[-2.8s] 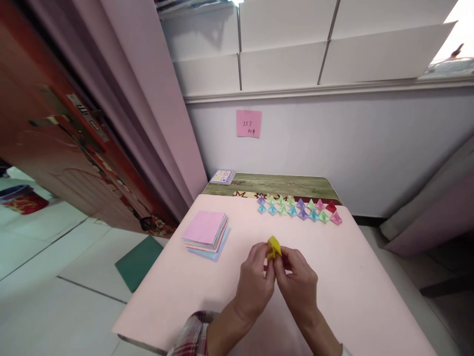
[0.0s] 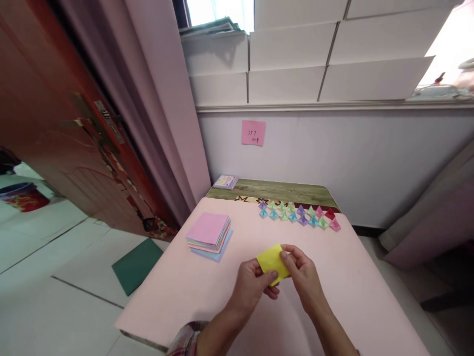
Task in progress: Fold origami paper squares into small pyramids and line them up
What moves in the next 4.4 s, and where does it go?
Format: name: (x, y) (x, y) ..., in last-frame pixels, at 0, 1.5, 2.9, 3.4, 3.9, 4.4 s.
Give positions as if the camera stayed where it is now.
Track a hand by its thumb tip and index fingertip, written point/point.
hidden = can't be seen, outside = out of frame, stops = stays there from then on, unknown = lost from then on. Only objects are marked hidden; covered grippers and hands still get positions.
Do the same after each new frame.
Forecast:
yellow origami paper: (273, 264) (273, 266) (273, 275) (271, 270) (278, 276) (271, 277)
left hand: (282, 272)/(280, 270) (268, 272)/(268, 264) (274, 271)/(267, 258) (269, 261)/(266, 265) (278, 270)/(274, 273) (276, 274)/(267, 256)
right hand: (282, 254)/(279, 256) (284, 272)/(281, 257) (280, 269)/(282, 270) (276, 277)/(274, 273) (279, 274)/(278, 272) (281, 275)/(276, 277)

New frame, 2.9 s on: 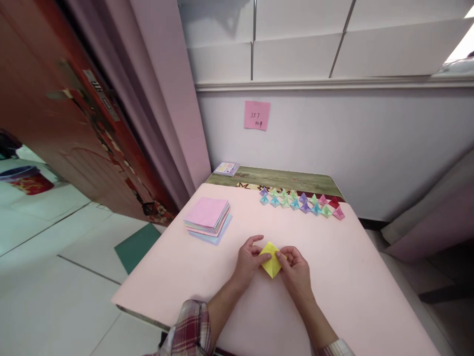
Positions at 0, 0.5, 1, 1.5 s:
left hand: (272, 255)/(265, 242) (267, 244)/(264, 249) (276, 253)/(272, 256) (274, 257)/(265, 240)

